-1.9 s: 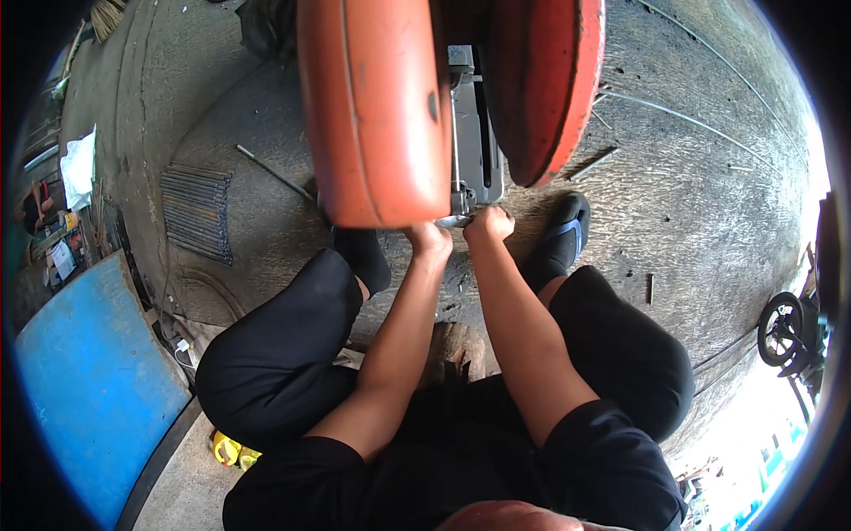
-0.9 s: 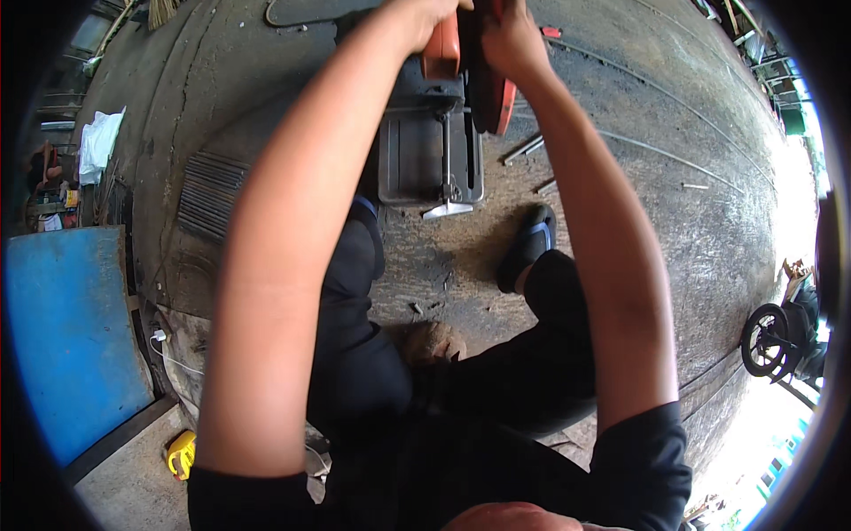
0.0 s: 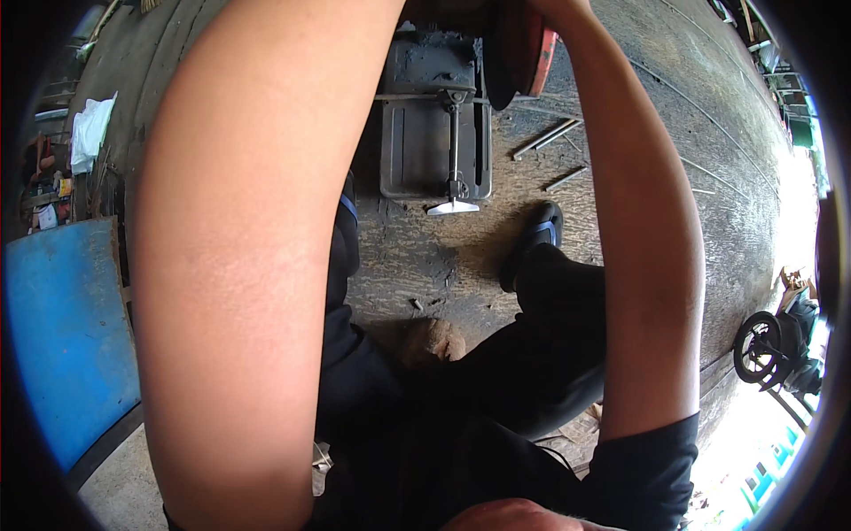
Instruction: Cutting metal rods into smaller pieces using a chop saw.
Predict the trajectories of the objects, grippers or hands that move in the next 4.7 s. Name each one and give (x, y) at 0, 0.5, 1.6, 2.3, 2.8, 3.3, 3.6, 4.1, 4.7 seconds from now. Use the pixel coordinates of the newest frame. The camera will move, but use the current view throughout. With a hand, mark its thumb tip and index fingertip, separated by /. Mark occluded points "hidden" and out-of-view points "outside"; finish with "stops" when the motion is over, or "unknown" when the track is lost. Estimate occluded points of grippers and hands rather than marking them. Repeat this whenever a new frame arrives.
orange chop saw head: (495, 16) (497, 13) (486, 26) (484, 40) (482, 47) (479, 52) (481, 58) stops
left hand: outside outside (488, 12)/(457, 7) (490, 47)/(467, 49) (488, 61)/(466, 66) (486, 70)/(465, 82) (487, 76)/(466, 89) (480, 82)/(459, 91) (476, 87)/(456, 94)
right hand: outside outside (516, 32)/outside (514, 55)/(544, 18) (512, 65)/(543, 30) (512, 75)/(544, 38) (513, 80)/(543, 43) (513, 90)/(541, 50) (509, 95)/(538, 56)

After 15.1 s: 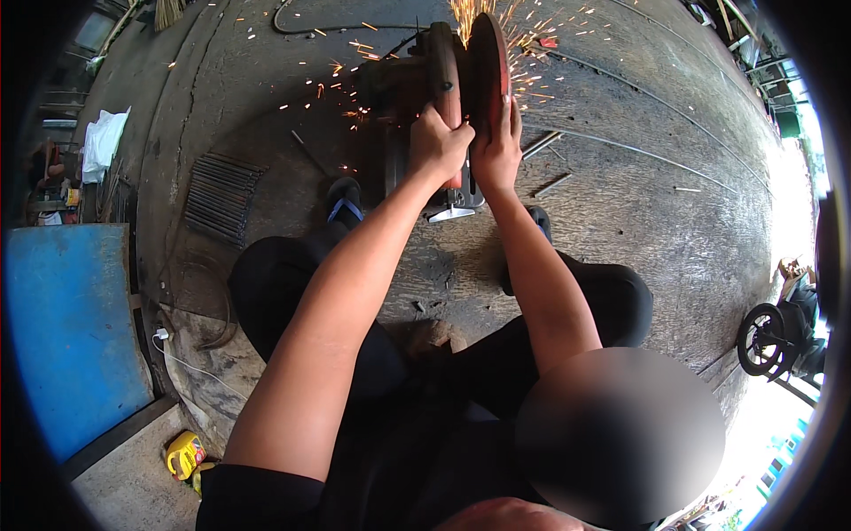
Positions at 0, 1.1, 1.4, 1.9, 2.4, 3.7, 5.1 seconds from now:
left hand: (466, 126)/(445, 114) (464, 126)/(446, 116) (464, 126)/(447, 115) (464, 128)/(448, 117) (464, 128)/(447, 114) (466, 131)/(447, 117) (463, 105)/(429, 69)
right hand: (486, 122)/(507, 95) (485, 123)/(507, 96) (485, 124)/(508, 96) (486, 126)/(508, 96) (486, 126)/(507, 96) (481, 124)/(506, 100) (496, 98)/(513, 72)

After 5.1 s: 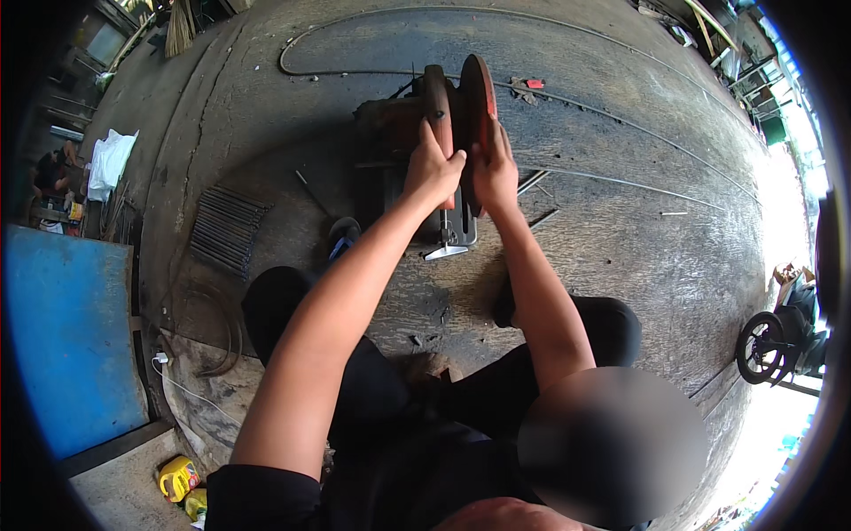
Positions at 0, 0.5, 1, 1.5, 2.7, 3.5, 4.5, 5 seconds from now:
orange chop saw head: (455, 129) (451, 110) (459, 103) (451, 106) (460, 110) (452, 111) (455, 111) (446, 117)
left hand: (453, 149)/(422, 116) (445, 100)/(424, 87) (453, 92)/(432, 84) (450, 94)/(432, 84) (452, 99)/(434, 96) (456, 97)/(442, 94) stops
right hand: (482, 142)/(497, 117) (447, 254)/(446, 253) (435, 258)/(447, 253) (449, 251)/(444, 250) (402, 296)/(405, 291) (386, 298)/(384, 291) (400, 277)/(407, 273) (388, 309)/(391, 306)

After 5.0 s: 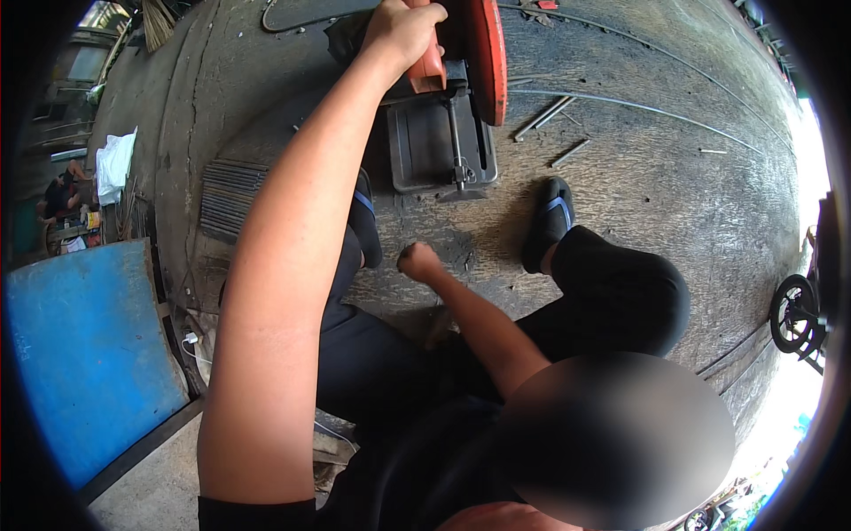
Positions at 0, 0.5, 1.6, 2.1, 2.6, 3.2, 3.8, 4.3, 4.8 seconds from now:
orange chop saw head: (441, 36) (451, 39) (447, 41) (447, 42) (435, 46) (459, 39) (448, 42) stops
silver vise screw handle: (461, 195) (469, 194) (462, 197) (461, 200) (458, 200) (480, 199) (467, 198) stops
left hand: (448, 6)/(434, 4) (453, 8)/(439, 7) (445, 10)/(433, 10) (443, 11)/(431, 12) (434, 16)/(419, 16) (459, 9)/(443, 7) (448, 12)/(434, 11) (453, 10)/(439, 11) (455, 7)/(441, 16)
right hand: (409, 258)/(413, 255) (479, 192)/(477, 190) (470, 186)/(468, 186) (454, 213)/(453, 197) (453, 211)/(479, 191) (482, 189)/(485, 191) (442, 202)/(466, 193) (461, 201)/(482, 201) (407, 250)/(409, 251)

